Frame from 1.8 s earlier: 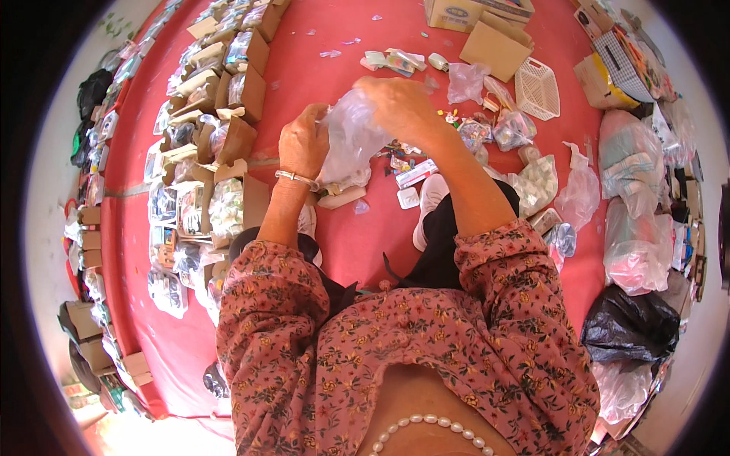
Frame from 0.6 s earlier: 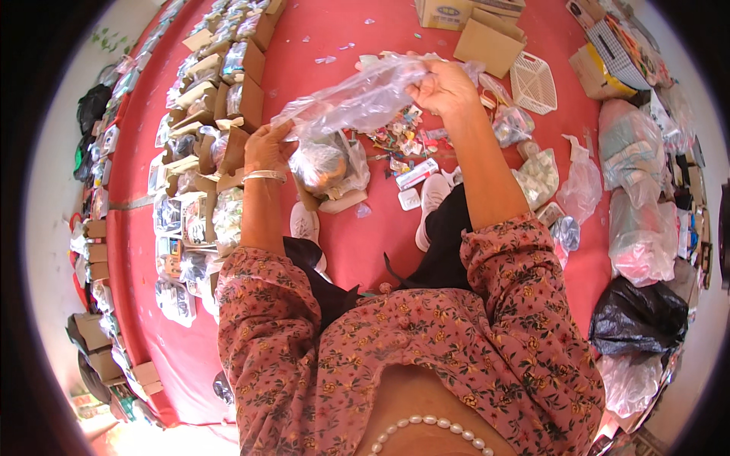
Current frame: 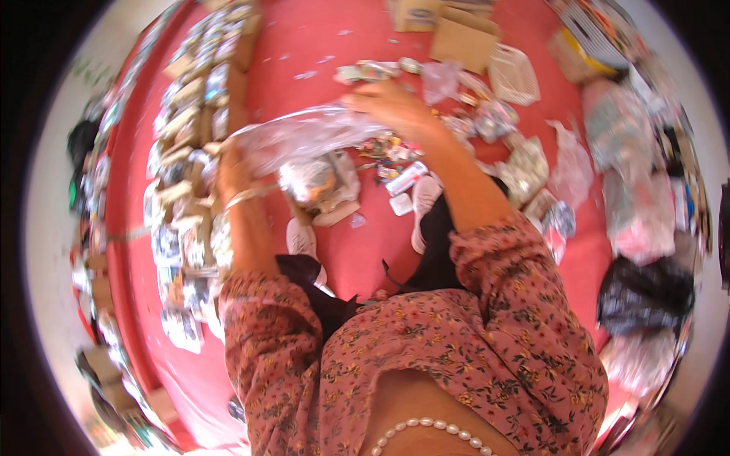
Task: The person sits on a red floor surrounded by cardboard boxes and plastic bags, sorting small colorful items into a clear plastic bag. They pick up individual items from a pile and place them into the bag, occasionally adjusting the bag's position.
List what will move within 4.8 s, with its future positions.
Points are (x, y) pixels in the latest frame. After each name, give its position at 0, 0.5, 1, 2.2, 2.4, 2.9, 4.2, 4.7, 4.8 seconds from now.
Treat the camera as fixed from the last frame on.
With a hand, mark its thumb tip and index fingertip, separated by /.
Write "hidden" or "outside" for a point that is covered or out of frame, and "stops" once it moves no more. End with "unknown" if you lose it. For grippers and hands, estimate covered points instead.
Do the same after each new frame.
clear plastic bag: (306, 135) (334, 113) (333, 111) (323, 161) (331, 160) (345, 182) (317, 195) (325, 216) (318, 216)
left hand: (244, 133)/(255, 133) (264, 154)/(267, 155) (260, 140)/(253, 142) (261, 147)/(267, 158) (265, 145)/(268, 161) (321, 169)/(326, 192) (288, 226)/(301, 211) (280, 268)/(296, 249) (265, 268)/(284, 252)
right hand: (352, 103)/(351, 109) (392, 52)/(381, 54) (383, 52)/(367, 55) (335, 133)/(347, 128) (340, 130)/(347, 127) (344, 157)/(339, 152) (321, 157)/(327, 160) (300, 126)/(300, 134) (301, 135)/(303, 140)

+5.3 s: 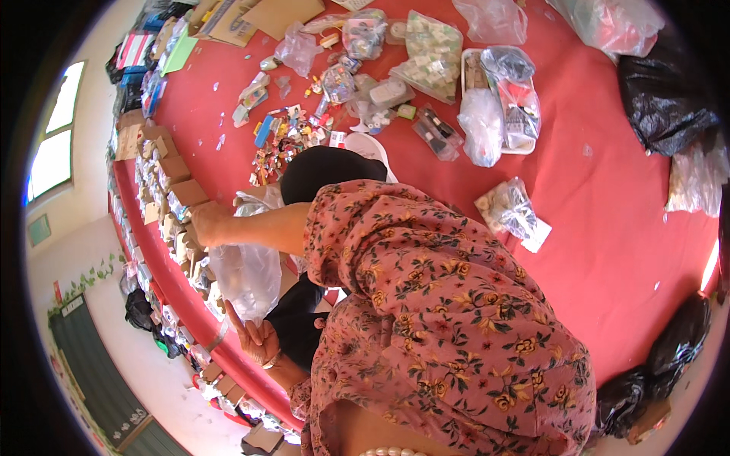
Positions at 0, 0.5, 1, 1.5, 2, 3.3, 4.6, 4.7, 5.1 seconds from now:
clear plastic bag: (246, 274) (249, 275) (243, 265) (210, 266) (200, 264) (215, 235) (201, 274) (201, 280) (209, 277)
cardboard box with bagged goods: (262, 205) (262, 205) (262, 205) (262, 205) (262, 205) (262, 205) (276, 220) (273, 223) (248, 225)
long white product box: (338, 139) (338, 139) (338, 139) (338, 139) (338, 139) (328, 131) hidden hidden (297, 150)
left hand: (236, 324)/(228, 303) (229, 303)/(231, 282) (206, 294)/(207, 275) (187, 299)/(180, 290) (184, 295)/(182, 282) (190, 275)/(191, 257) (183, 314)/(178, 303) (185, 318)/(179, 306) (188, 307)/(183, 295)
right hand: (207, 235)/(206, 228) (210, 244)/(204, 230) (195, 157)/(190, 155) (252, 171)/(263, 160) (290, 145)/(293, 140) (350, 130)/(354, 126) (327, 223)/(319, 213) (322, 224)/(316, 216) (288, 227)/(286, 222)

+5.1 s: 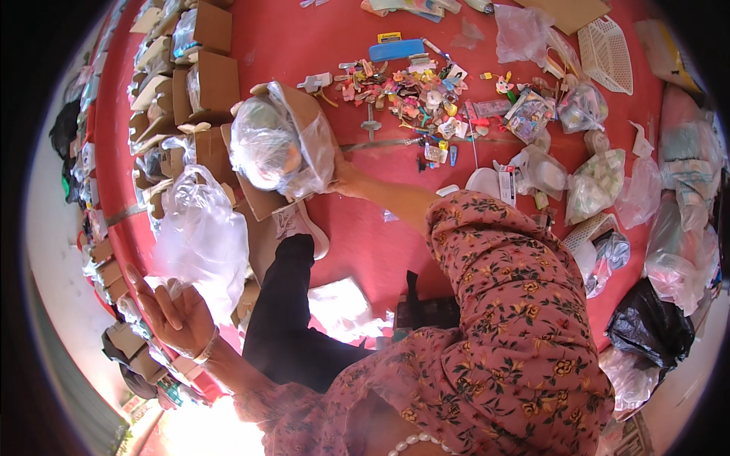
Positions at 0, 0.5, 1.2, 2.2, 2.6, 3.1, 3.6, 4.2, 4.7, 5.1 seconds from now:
clear plastic bag: (201, 239) (210, 223) (206, 219) (250, 189) (370, 213) (405, 201) (388, 190) (374, 179) (362, 189) (369, 185)
light blue cross-shaped toy: hidden hidden (396, 128) (396, 128) (396, 128) (396, 128) (419, 147) (452, 176) (463, 172) (463, 172)
left hand: (142, 293)/(134, 258) (145, 289)/(139, 257) (151, 290)/(150, 262) (208, 264)/(223, 228) (373, 252)/(397, 230) (368, 222)/(378, 213) (346, 222)/(362, 223) (324, 215)/(338, 208) (325, 229)/(334, 228) (337, 226)/(344, 226)
right hand: (324, 181)/(324, 171) (324, 96)/(315, 87) (391, 116)/(387, 113) (430, 138)/(428, 127) (416, 147)/(413, 146) (415, 163)/(411, 160) (410, 139)/(405, 128) (453, 172)/(451, 170) (440, 106)/(438, 105) (406, 105)/(392, 91)

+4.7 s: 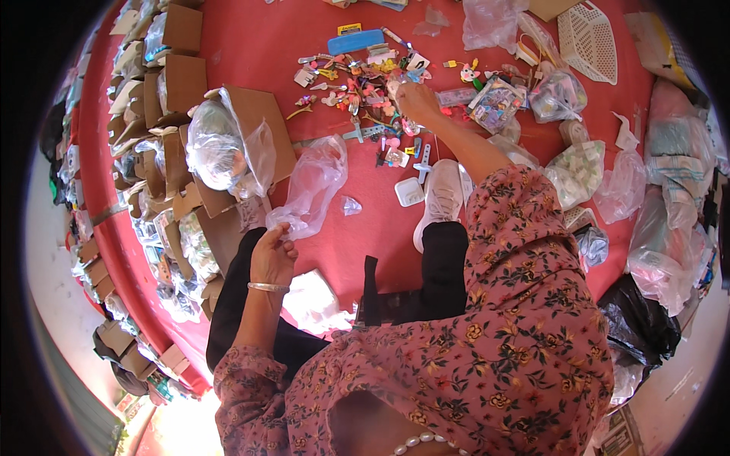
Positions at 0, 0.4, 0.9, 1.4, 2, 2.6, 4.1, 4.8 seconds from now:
clear plastic bag: (313, 186) (317, 183) (320, 180) (331, 186) (329, 187) (329, 184) (329, 186) (323, 181)
black hair tie: hidden hidden hidden hidden hidden (429, 98) (436, 101) (403, 115)
right hand: (401, 97)/(400, 96) (366, 97)/(353, 83) (434, 116)/(433, 112) (429, 95)/(430, 94) (415, 111)/(412, 109) (433, 78)/(422, 87) (442, 91)/(438, 102) (404, 111)/(404, 114)

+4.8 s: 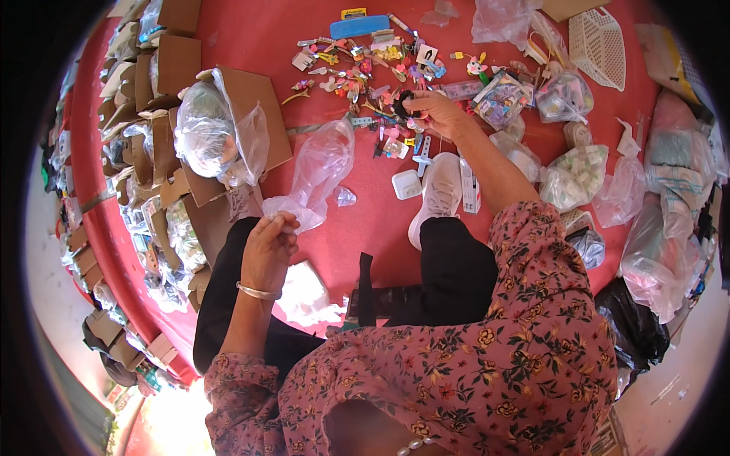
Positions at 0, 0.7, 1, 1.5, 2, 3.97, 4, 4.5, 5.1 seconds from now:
clear plastic bag: (317, 171) (327, 176) (327, 186) (331, 190) (325, 193) (312, 186) (311, 187) (312, 187) (318, 189)
black hair tie: (404, 105) (329, 188) hidden hidden hidden hidden hidden hidden hidden
left hand: (278, 217)/(288, 219) (304, 226)/(314, 227) (302, 221)/(312, 221) (289, 212)/(301, 212) (292, 215)/(305, 215) (277, 211)/(278, 198) (277, 209)/(277, 195) (275, 212)/(257, 191) (278, 225)/(282, 218)
right hand: (406, 100)/(405, 103) (325, 186)/(326, 190) (318, 185)/(319, 186) (367, 95)/(366, 93) (365, 95)/(364, 95) (357, 186)/(344, 167) (356, 184)/(344, 163) (358, 165)/(356, 164) (363, 182)/(366, 173)

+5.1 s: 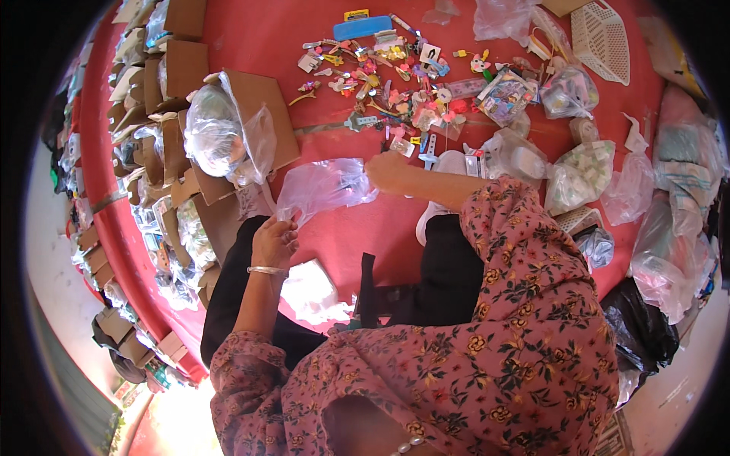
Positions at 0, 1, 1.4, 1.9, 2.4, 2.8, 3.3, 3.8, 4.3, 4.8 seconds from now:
clear plastic bag: (325, 187) (349, 176) (347, 174) (347, 175) (349, 175) (345, 174) (347, 175) (348, 171) (332, 184) (335, 185)
small clear wrapper: hidden hidden (432, 114) (455, 87) (385, 216) hidden hidden hidden hidden hidden
small packaged hair clip: hidden hidden hidden hidden hidden (423, 101) (435, 114) (397, 121) (341, 170) (356, 166)
left hand: (287, 221)/(290, 215) (305, 225)/(293, 215) (309, 221)/(304, 207) (306, 220)/(300, 207) (301, 218)/(298, 206) (300, 217)/(295, 205) (301, 218)/(297, 204) (299, 213)/(297, 201) (307, 219)/(300, 199) (316, 227)/(308, 202)
right hand: (370, 181)/(374, 172) (420, 109)/(417, 105) (437, 106)/(438, 106) (460, 95)/(453, 94) (398, 191)/(402, 191) (435, 114)/(430, 105) (440, 105)/(439, 116) (414, 120)/(418, 140) (342, 174)/(363, 178) (367, 167)/(368, 163)

